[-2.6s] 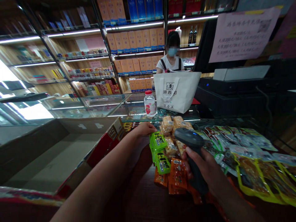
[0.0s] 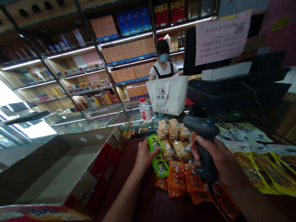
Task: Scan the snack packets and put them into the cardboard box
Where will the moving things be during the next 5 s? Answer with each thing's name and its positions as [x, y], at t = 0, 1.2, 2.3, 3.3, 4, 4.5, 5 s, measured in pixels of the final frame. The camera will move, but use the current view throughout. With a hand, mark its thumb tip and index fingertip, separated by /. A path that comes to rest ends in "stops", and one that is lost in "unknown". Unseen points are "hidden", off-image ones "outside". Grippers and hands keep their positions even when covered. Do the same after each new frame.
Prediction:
dark gray handheld barcode scanner: [203, 136] [191, 143] [185, 150] [184, 154] [189, 150] [188, 150] [190, 146]
green snack packet: [156, 144] [173, 152] [153, 137] [154, 137] [87, 123] hidden hidden
left hand: [159, 148]/[150, 139] [172, 158]/[170, 154] [151, 144]/[149, 144] [151, 145]/[150, 144] [82, 132]/[78, 133] unknown
right hand: [195, 137]/[192, 140] [178, 154]/[185, 152] [179, 155]/[181, 163] [177, 161]/[181, 166] [181, 159]/[184, 165] [181, 157]/[182, 163] [183, 150]/[184, 157]

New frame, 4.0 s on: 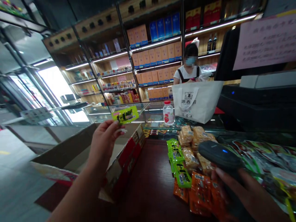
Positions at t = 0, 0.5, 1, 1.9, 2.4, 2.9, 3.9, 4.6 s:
dark gray handheld barcode scanner: [223, 163] [222, 162] [223, 158] [221, 156] [212, 161] [219, 158] [208, 167] [208, 167]
green snack packet: [183, 176] [183, 176] [183, 176] [183, 176] [190, 172] [196, 174] [174, 143] [174, 143]
right hand: [213, 170]/[214, 178] [214, 168]/[211, 176] [215, 161]/[214, 169] [214, 158]/[215, 168] [205, 176]/[207, 171] [208, 173]/[210, 169] [203, 173]/[207, 181] [202, 174]/[207, 181]

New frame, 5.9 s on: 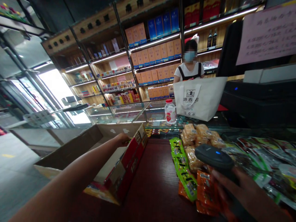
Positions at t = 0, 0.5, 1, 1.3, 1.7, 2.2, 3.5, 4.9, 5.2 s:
dark gray handheld barcode scanner: [217, 163] [221, 160] [223, 157] [223, 156] [222, 158] [216, 163] [215, 168] [216, 164] [217, 163]
left hand: [132, 129]/[131, 129] [138, 123]/[137, 121] [178, 150]/[180, 141] [177, 148]/[175, 136] [175, 147]/[171, 147] [174, 154]/[171, 155] [173, 153]/[170, 154] [134, 130]/[131, 133] [142, 129]/[144, 124]
right hand: [212, 170]/[212, 179] [213, 162]/[214, 171] [215, 158]/[217, 167] [216, 158]/[216, 167] [215, 160]/[216, 167] [211, 167]/[210, 172] [209, 175]/[213, 184] [212, 172]/[214, 181] [212, 170]/[214, 178]

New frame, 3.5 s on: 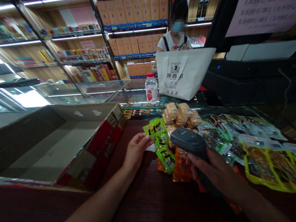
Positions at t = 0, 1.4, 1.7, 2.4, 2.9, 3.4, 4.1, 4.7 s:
dark gray handheld barcode scanner: [192, 146] [193, 143] [194, 141] [194, 138] [194, 140] [194, 140] [194, 141] [189, 149]
green snack packet: [167, 161] [167, 161] [167, 161] [167, 161] [169, 148] [176, 156] [160, 140] [152, 133]
left hand: [151, 136]/[148, 136] [103, 113]/[100, 116] [108, 110]/[112, 103] [165, 155]/[158, 152] [161, 149]/[154, 152] [167, 160]/[167, 156] [154, 143]/[150, 147] [148, 139]/[145, 142]
right hand: [186, 154]/[188, 161] [189, 150]/[190, 158] [189, 149]/[190, 155] [190, 144]/[191, 150] [186, 152]/[190, 152] [188, 156]/[191, 153] [187, 150]/[189, 154] [186, 157]/[188, 161]

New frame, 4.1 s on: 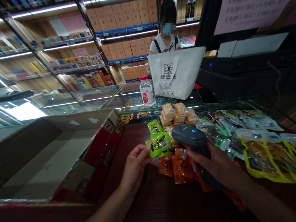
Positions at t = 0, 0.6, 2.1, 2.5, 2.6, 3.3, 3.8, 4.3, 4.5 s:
dark gray handheld barcode scanner: [193, 141] [189, 149] hidden hidden [191, 146] [192, 140] [193, 141] [188, 150] [188, 151]
green snack packet: [158, 144] [150, 137] [79, 122] hidden hidden hidden hidden hidden hidden
green snack packet: hidden [161, 149] [161, 149] [161, 149] [161, 149] [160, 145] [157, 138] [153, 137] [152, 137]
left hand: [153, 147]/[149, 151] [146, 143]/[144, 146] [75, 121]/[71, 124] [102, 129]/[100, 131] [98, 125]/[96, 125] [162, 151]/[155, 151] [154, 140]/[153, 140] [145, 137]/[146, 134] [145, 137]/[147, 134]
right hand: [186, 151]/[189, 155] [185, 159]/[188, 162] unknown

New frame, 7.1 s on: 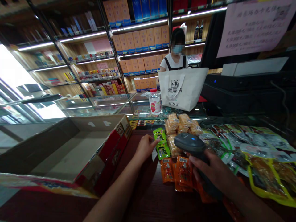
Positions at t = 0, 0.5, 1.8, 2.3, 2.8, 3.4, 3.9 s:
dark gray handheld barcode scanner: [193, 149] [192, 149] [191, 152] [190, 155] [190, 157] stops
green snack packet: [160, 136] [160, 133] [170, 161] [159, 146] [157, 144] stops
left hand: [158, 140]/[154, 142] [157, 135]/[154, 139] [163, 156]/[161, 159] [155, 147]/[151, 151] stops
right hand: [189, 156]/[191, 162] [188, 156]/[191, 162] [182, 164]/[188, 169] [185, 162]/[188, 174] [188, 166]/[188, 173] [183, 164]/[187, 171] [184, 164]/[188, 172]

